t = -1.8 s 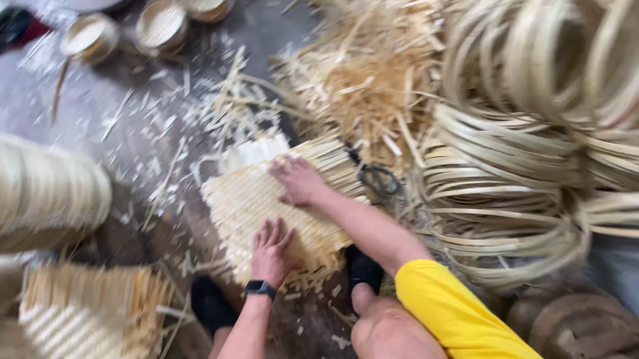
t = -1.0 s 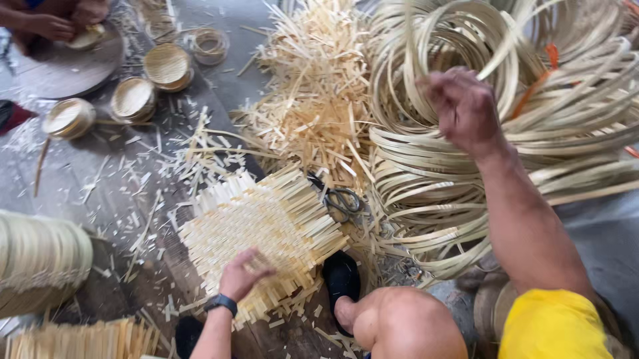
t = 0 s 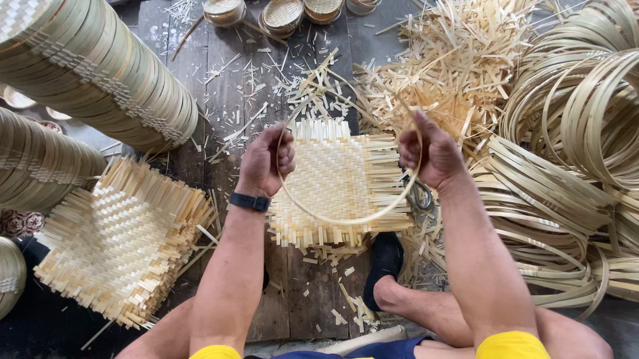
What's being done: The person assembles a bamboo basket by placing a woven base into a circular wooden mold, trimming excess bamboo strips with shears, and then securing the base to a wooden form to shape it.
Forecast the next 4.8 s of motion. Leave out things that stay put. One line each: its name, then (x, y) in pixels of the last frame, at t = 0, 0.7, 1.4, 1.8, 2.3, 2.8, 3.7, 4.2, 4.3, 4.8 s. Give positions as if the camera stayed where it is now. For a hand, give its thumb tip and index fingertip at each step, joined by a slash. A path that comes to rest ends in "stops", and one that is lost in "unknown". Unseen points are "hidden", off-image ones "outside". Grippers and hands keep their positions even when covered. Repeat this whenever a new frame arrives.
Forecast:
thin bamboo hoop: (349, 152) (336, 181) (327, 153) (318, 176) (314, 179) (322, 183) (324, 186) (333, 185) stops
left hand: (280, 124)/(287, 139) (283, 134)/(275, 152) (252, 151)/(264, 168) (271, 179)/(269, 177) (272, 187)/(268, 184) (281, 186)/(276, 184) (289, 184)/(279, 177) (323, 140)/(320, 140) (322, 139)/(320, 138) (325, 136)/(323, 134)
right hand: (418, 112)/(412, 138) (394, 137)/(402, 156) (395, 132)/(385, 156) (363, 168)/(365, 163) (356, 174)/(359, 170) (366, 176)/(370, 174) (351, 182)/(356, 169) (317, 227)/(318, 190) (319, 227)/(318, 190) (314, 222)/(316, 190)

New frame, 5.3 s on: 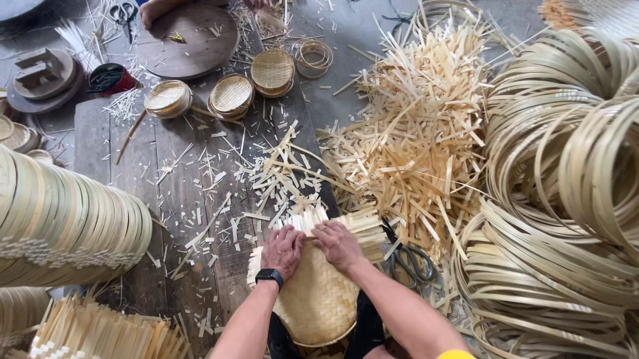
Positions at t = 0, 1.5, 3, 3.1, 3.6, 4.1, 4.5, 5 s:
woven bamboo mat: (315, 284) (304, 285) (295, 302) (290, 314) (288, 323) (298, 316) (301, 308) (307, 309)
thin bamboo hoop: (315, 291) (304, 288) (297, 312) (293, 318) (289, 323) (297, 316) (300, 306) (307, 307)
round wooden mold with block handle: hidden hidden (297, 302) (292, 315) (290, 321) (298, 317) (303, 302) (310, 306)
large metal shears: (402, 256) (402, 256) (402, 256) (402, 256) (383, 276) (388, 302) (357, 289) (360, 286)
left hand: (302, 235)/(301, 235) (293, 232)/(288, 242) (306, 355)/(305, 349) outside (317, 337)/(265, 300) outside/(306, 291) (325, 324)/(280, 285) (325, 333)/(298, 278)
right hand: (315, 242)/(312, 231) (328, 231)/(332, 247) (388, 291)/(390, 287) (386, 290)/(392, 282) (390, 298)/(396, 294) (383, 313)/(394, 319) (362, 299)/(376, 282) (370, 291)/(382, 288)

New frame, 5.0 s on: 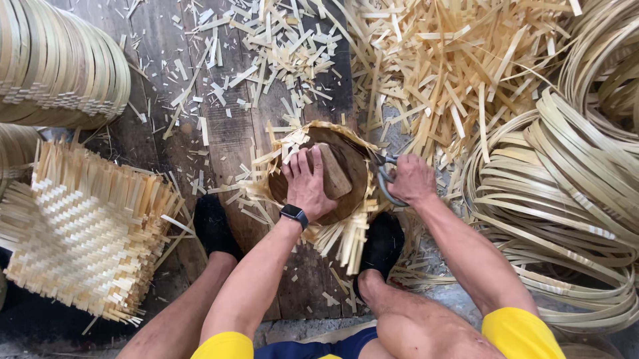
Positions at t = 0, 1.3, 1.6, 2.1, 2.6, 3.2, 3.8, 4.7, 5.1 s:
round wooden mold with block handle: (323, 175) (324, 179) (324, 182) (317, 185) stops
large metal shears: (381, 166) (383, 154) (374, 155) hidden hidden (386, 179) (389, 166) (390, 172) (410, 158)
left hand: (334, 202)/(315, 144) (337, 208)/(308, 152) (328, 216)/(319, 153) (317, 217)/(321, 154) (337, 207)/(297, 154) (324, 226)/(325, 157) (339, 205)/(302, 151) (337, 212)/(314, 153) (341, 209)/(324, 160)
right hand: (389, 172)/(403, 171) (397, 159)/(409, 160) (387, 160)/(401, 152) (400, 159)/(403, 153) (406, 164)/(408, 159) (391, 161)/(392, 158) (406, 152)/(403, 147) (398, 153)/(401, 160) (401, 156)/(403, 161)

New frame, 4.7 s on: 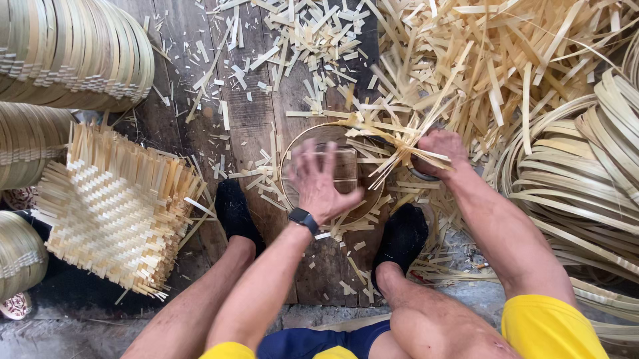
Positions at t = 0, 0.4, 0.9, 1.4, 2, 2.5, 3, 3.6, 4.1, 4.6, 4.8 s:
woven bamboo mat: hidden hidden hidden hidden hidden hidden hidden hidden (320, 144) (240, 134) (293, 144)
thin bamboo hoop: (333, 175) (336, 177) (340, 176) (344, 177) (343, 187) (345, 168) (328, 158) (359, 137) (320, 143) (240, 134) (293, 144)
round wooden mold with block handle: (334, 173) (337, 176) (337, 179) (342, 182) (342, 189) (343, 166) (332, 157) (360, 157) (370, 177) (353, 173) (354, 178)
large metal shears: (414, 165) (437, 151) (466, 134) (456, 152) stops
left hand: (356, 204)/(335, 143) (360, 201)/(345, 150) (342, 128)/(330, 115) (359, 130)/(352, 129) (295, 179)/(295, 179) (301, 189)/(307, 192) (299, 191)/(299, 193) (333, 164)/(325, 141) (283, 145)/(285, 123) (169, 113)/(188, 130) (229, 115)/(240, 117)
right hand: (424, 145)/(427, 152) (427, 148)/(428, 153) (452, 148)/(459, 144) (389, 168)/(393, 170) (385, 188)/(388, 189) (384, 197)/(382, 200) (365, 190)/(388, 172) (374, 157)/(353, 155) (404, 186)/(382, 178) (410, 182)/(386, 179) (400, 186)/(383, 196)

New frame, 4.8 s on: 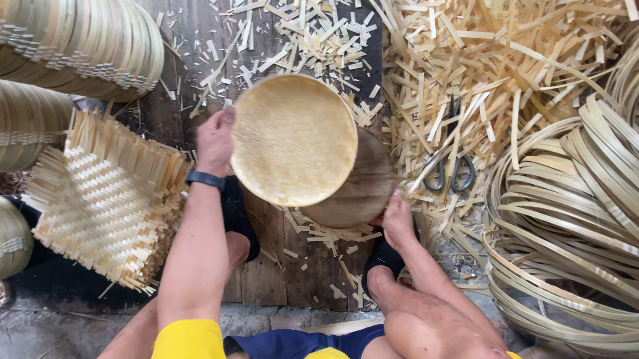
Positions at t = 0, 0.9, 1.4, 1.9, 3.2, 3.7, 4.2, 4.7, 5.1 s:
woven bamboo mat: (294, 141) (260, 46) outside outside stops
thin bamboo hoop: (294, 141) (260, 46) outside outside stops
round wooden mold with block handle: (349, 179) (332, 172) (332, 172) (332, 172) (332, 172) (332, 172) hidden hidden hidden
woven bamboo mat: (110, 199) (110, 199) (110, 199) (110, 199) (113, 204) (133, 187) (333, 158) (343, 162) (338, 163)
left hand: (230, 110)/(240, 113) (232, 125)/(239, 106) outside outside (166, 207)/(166, 208) (203, 171)/(202, 173) (351, 211)/(345, 204) (294, 174)/(281, 181) (292, 173)/(276, 166)
right hand: (394, 189)/(377, 199) (395, 208)/(395, 202) (399, 205)/(396, 199) (398, 204)/(396, 198) (394, 204)/(393, 199) (394, 197)/(395, 191) (421, 180)/(414, 171) (414, 188)/(425, 167) (374, 191)/(393, 167)

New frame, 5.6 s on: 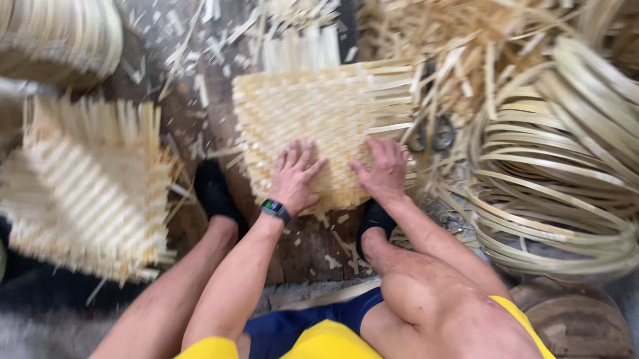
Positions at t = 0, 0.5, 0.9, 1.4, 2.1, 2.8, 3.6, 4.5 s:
woven bamboo mat: (315, 135) (335, 144) stops
thin bamboo hoop: hidden hidden outside (506, 85) (377, 183) (379, 204) (326, 80) (318, 139)
left hand: (317, 200)/(325, 158) (321, 200)/(329, 154) (324, 197)/(331, 154) (312, 60)/(354, 56) (309, 117)/(321, 139) (309, 102)/(322, 147) (220, 99)/(239, 124) (220, 86)/(221, 116)
right hand: (348, 165)/(365, 139) outside outside outside (342, 141)/(334, 109) (329, 137)/(334, 116) (448, 38)/(407, 67) (401, 68)/(404, 108)

